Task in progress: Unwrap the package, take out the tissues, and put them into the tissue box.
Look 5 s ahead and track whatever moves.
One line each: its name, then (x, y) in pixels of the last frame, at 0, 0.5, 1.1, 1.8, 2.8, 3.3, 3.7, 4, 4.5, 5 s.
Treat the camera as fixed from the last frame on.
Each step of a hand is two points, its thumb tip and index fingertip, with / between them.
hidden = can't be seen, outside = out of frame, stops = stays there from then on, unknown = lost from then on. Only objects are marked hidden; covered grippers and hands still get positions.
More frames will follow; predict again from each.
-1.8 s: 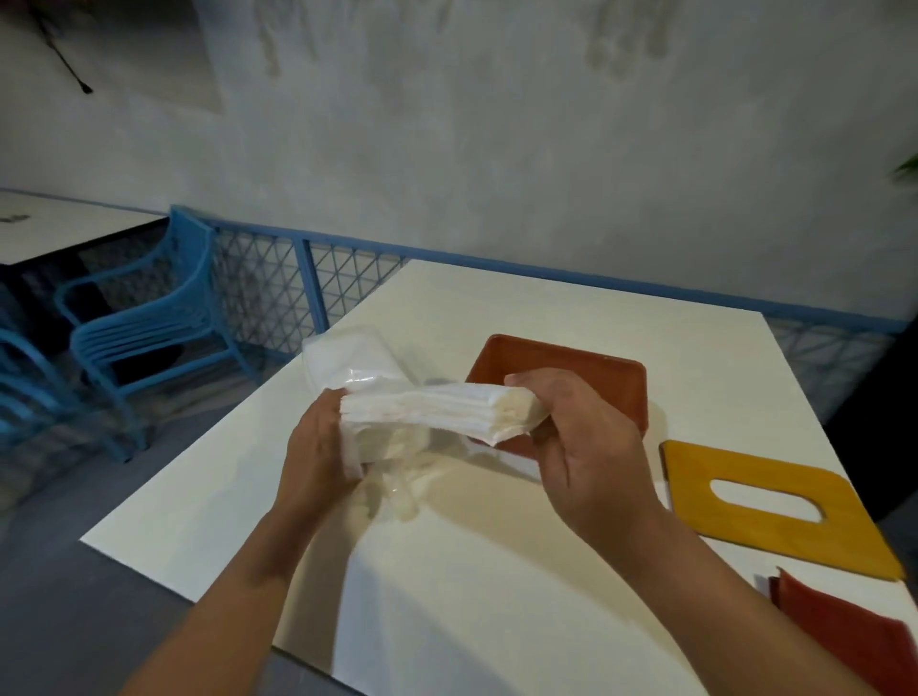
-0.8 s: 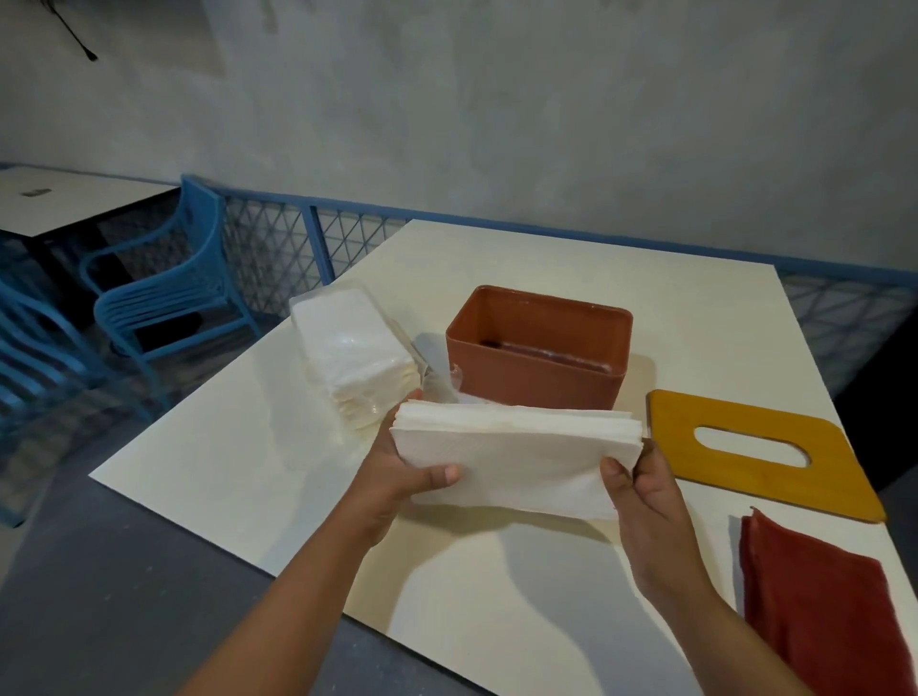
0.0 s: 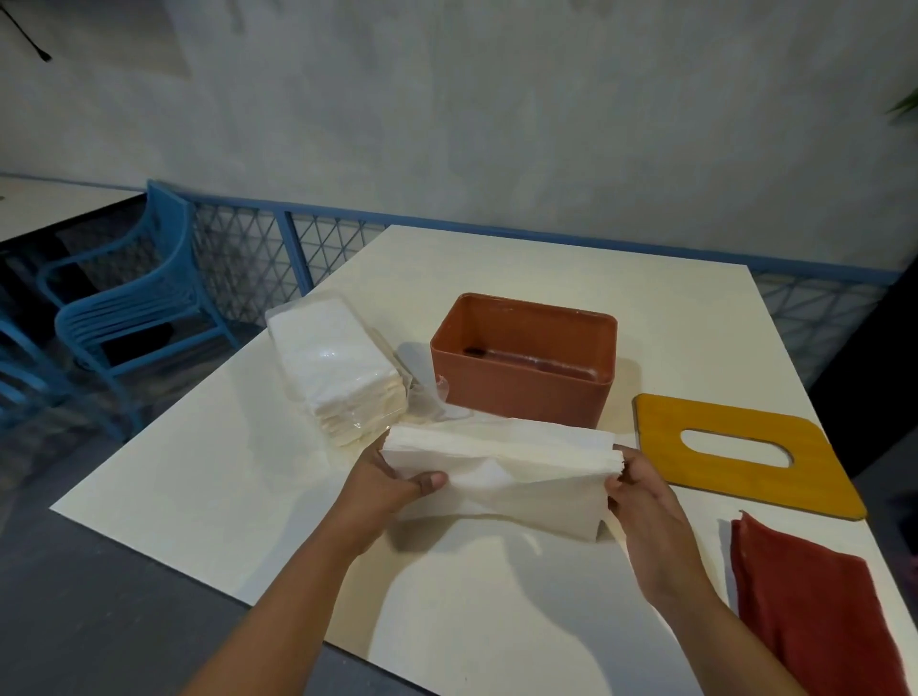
stack of white tissues: (502, 471) (506, 473) (508, 477) (512, 467) (525, 343) (528, 359) stops
left hand: (450, 484)/(433, 431) (449, 492)/(431, 442) (442, 497)/(434, 441) (459, 469)/(437, 428) (483, 316)/(492, 297) (475, 347)/(484, 345) (492, 342)/(492, 337) (492, 358)/(501, 353) (489, 364)/(494, 372) (423, 309)/(428, 298)
right hand: (594, 480)/(584, 446) (569, 497)/(573, 464) (566, 501)/(574, 465) (571, 490)/(583, 445) (582, 329)/(572, 321) (570, 359)/(565, 352) (578, 364)/(565, 358) (581, 335)/(568, 335) (552, 382)/(556, 388) (492, 326)/(481, 334)

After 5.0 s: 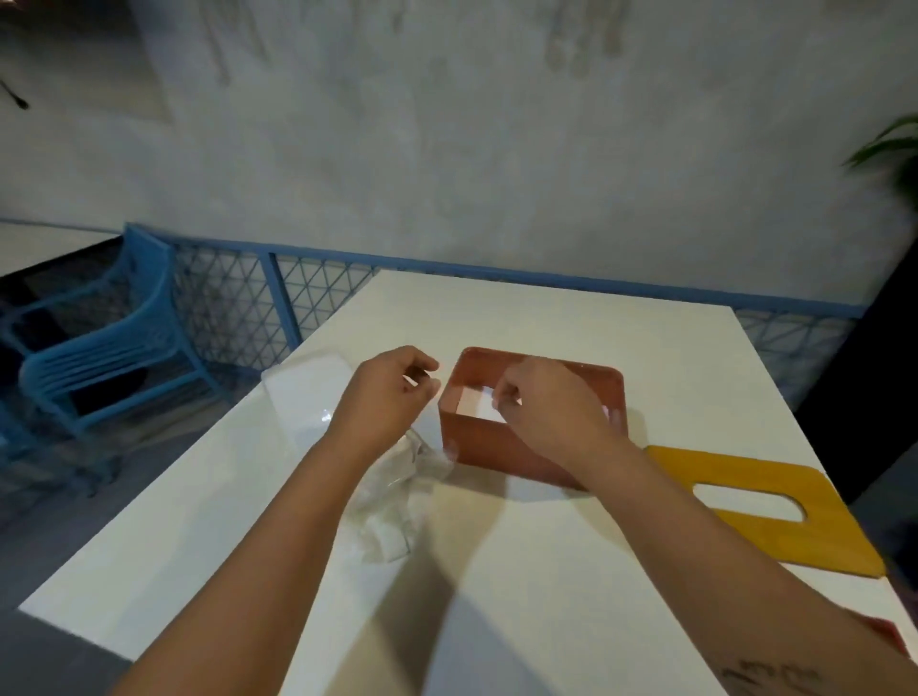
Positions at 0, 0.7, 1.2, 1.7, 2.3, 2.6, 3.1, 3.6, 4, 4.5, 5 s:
clear plastic tissue package: (313, 405) (341, 412) (334, 407) (336, 411) (335, 415) (330, 409) (324, 420) (334, 428) stops
stack of white tissues: hidden hidden hidden hidden (342, 481) (336, 476) (380, 509) (523, 539) (527, 559) stops
left hand: (435, 375)/(438, 362) (364, 500)/(337, 433) (323, 461)/(326, 444) (328, 496)/(317, 456) (345, 507)/(320, 459) (343, 498)/(311, 457) (390, 511)/(372, 464) (458, 545)/(429, 522) (463, 550)/(439, 523) (475, 563)/(445, 531) (476, 575)/(445, 528)
right hand: (505, 391)/(493, 399) (392, 479)/(351, 460) (363, 460)/(347, 455) (370, 461)/(358, 457) (378, 495)/(373, 483) (381, 480)/(359, 468) (416, 520)/(406, 509) (609, 518)/(601, 501) (602, 560)/(592, 534) (587, 570)/(595, 509) (584, 570)/(597, 515)

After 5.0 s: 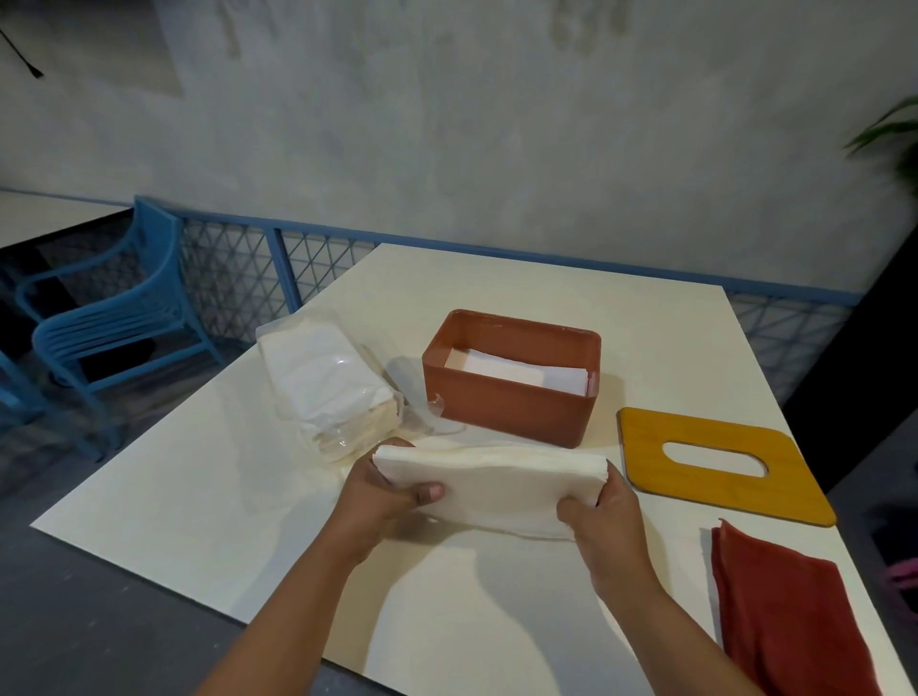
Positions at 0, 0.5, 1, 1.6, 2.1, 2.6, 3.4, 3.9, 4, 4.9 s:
stack of white tissues: (493, 488) (492, 484) (496, 485) (499, 480) (529, 373) (521, 335) (514, 367) stops
left hand: (444, 501)/(420, 464) (439, 497)/(417, 463) (450, 500)/(427, 455) (440, 489)/(429, 447) (439, 376)/(424, 321) (457, 313)/(463, 293) (461, 342)/(469, 342) (476, 365)/(479, 344) (478, 376)/(484, 352) (498, 356)/(487, 358)
right hand: (548, 506)/(560, 455) (557, 501)/(561, 458) (549, 509)/(561, 453) (555, 504)/(566, 451) (594, 392)/(647, 348) (574, 343)/(578, 297) (570, 364)/(554, 350) (567, 371)/(561, 368) (568, 373)/(560, 374) (539, 374)/(554, 379)

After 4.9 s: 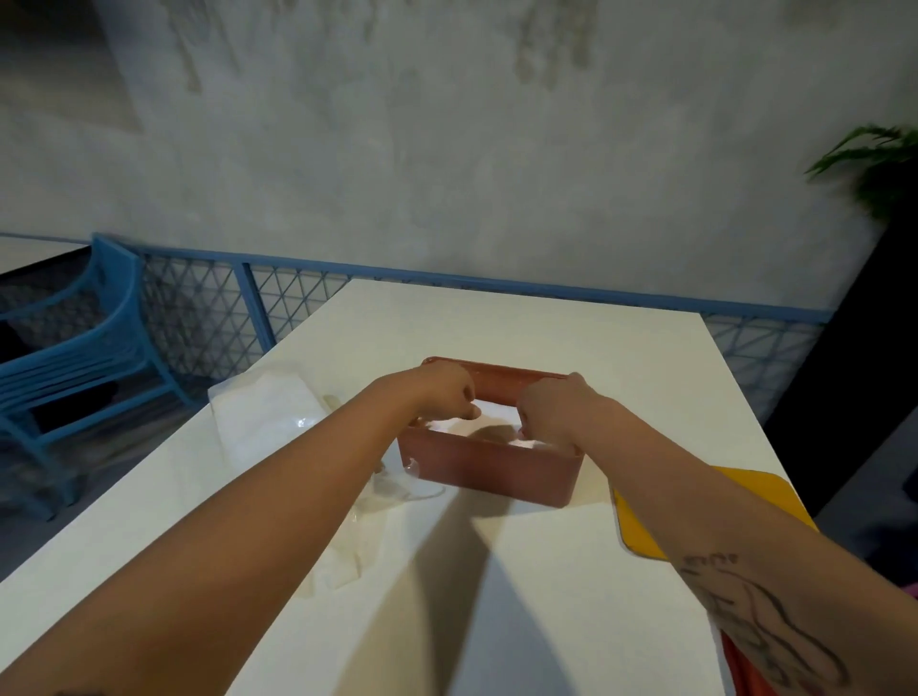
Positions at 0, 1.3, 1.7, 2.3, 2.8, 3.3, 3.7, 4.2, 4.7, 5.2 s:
clear plastic tissue package: (270, 422) (293, 437) (301, 427) (310, 427) (309, 425) (293, 419) (289, 431) stops
stack of white tissues: hidden hidden hidden hidden (282, 510) (344, 529) (465, 554) (480, 567) (481, 560) (480, 545)
left hand: (477, 411)/(465, 412) (317, 535)/(232, 489) (261, 539)/(235, 474) (258, 536)/(233, 477) (277, 533)/(237, 464) (329, 524)/(313, 507) (390, 551)/(362, 526) (425, 583)/(401, 524) (424, 577)/(393, 539) (426, 576)/(407, 523)
right hand: (521, 427)/(538, 432) (325, 480)/(287, 462) (316, 504)/(326, 505) (340, 498)/(330, 507) (317, 534)/(294, 506) (410, 524)/(393, 510) (554, 532)/(546, 488) (546, 583)/(555, 518) (540, 570)/(553, 507) (542, 562)/(554, 496)

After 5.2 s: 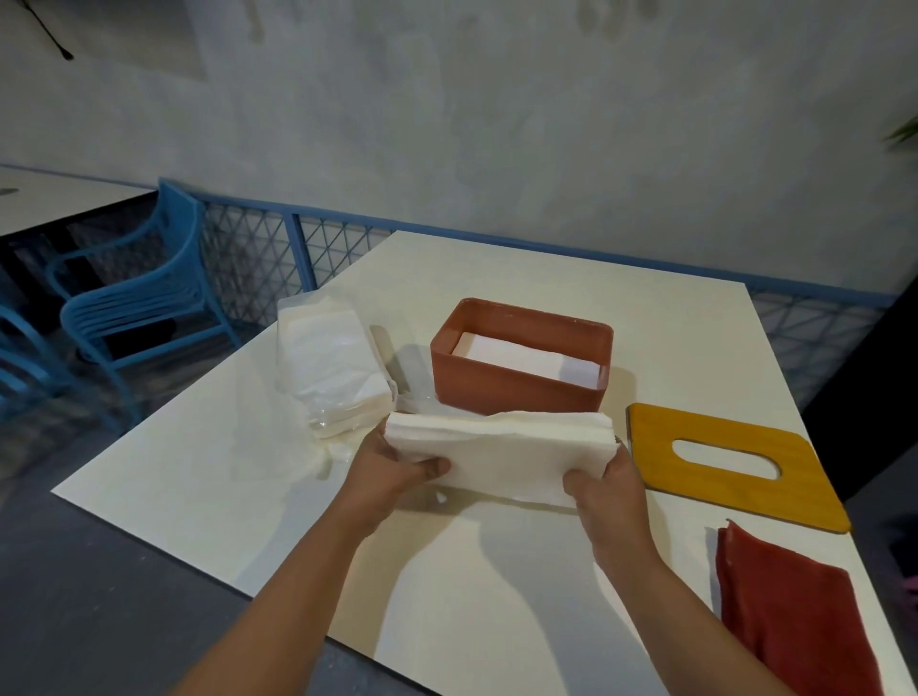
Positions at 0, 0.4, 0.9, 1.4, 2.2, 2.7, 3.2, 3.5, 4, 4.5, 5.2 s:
stack of white tissues: (501, 456) (503, 459) (532, 333) (535, 329) (526, 354) stops
left hand: (451, 475)/(437, 431) (451, 468)/(443, 436) (454, 333)/(437, 285) (480, 316)/(485, 294) (467, 335)/(480, 333) (480, 355)/(494, 333) (476, 364)/(483, 356) (477, 364)/(480, 350) (502, 317)/(505, 302) (418, 407)/(425, 392) (333, 453)/(290, 431)
right hand: (555, 477)/(572, 422) (560, 477)/(574, 430) (599, 358)/(636, 324) (595, 336)/(595, 317) (590, 353)/(584, 354) (554, 359)/(550, 346) (558, 376)/(546, 354) (556, 376)/(552, 363) (537, 342)/(535, 327) (444, 414)/(439, 407) (353, 437)/(333, 414)

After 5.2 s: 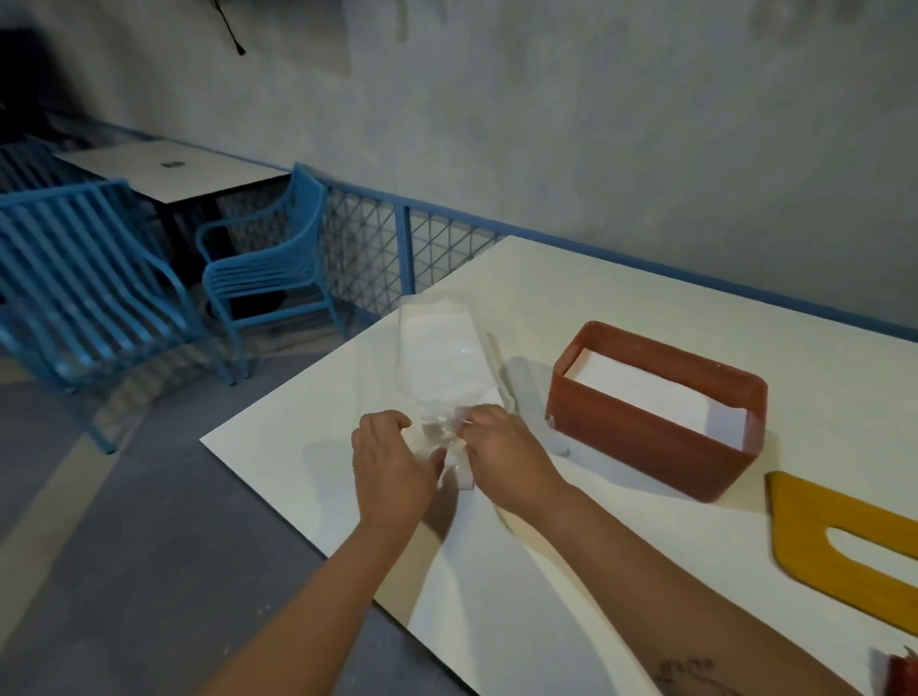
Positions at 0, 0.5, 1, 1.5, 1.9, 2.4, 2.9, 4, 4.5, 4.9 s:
stack of white tissues: hidden hidden hidden (434, 402) (441, 405) (465, 431) (589, 482) (629, 496) stops
left hand: (440, 458)/(404, 429) (431, 424)/(395, 372) (432, 414)/(414, 365) (430, 420)/(412, 369) (424, 422)/(414, 371) (456, 447)/(455, 420) (519, 459)/(496, 445) (584, 474)/(566, 432) stops
right hand: (465, 448)/(447, 420) (462, 414)/(448, 419) (464, 396)/(452, 405) (456, 422)/(444, 404) (456, 443)/(438, 409) (502, 457)/(482, 439) (680, 488)/(686, 471) (691, 543)/(721, 511) stops

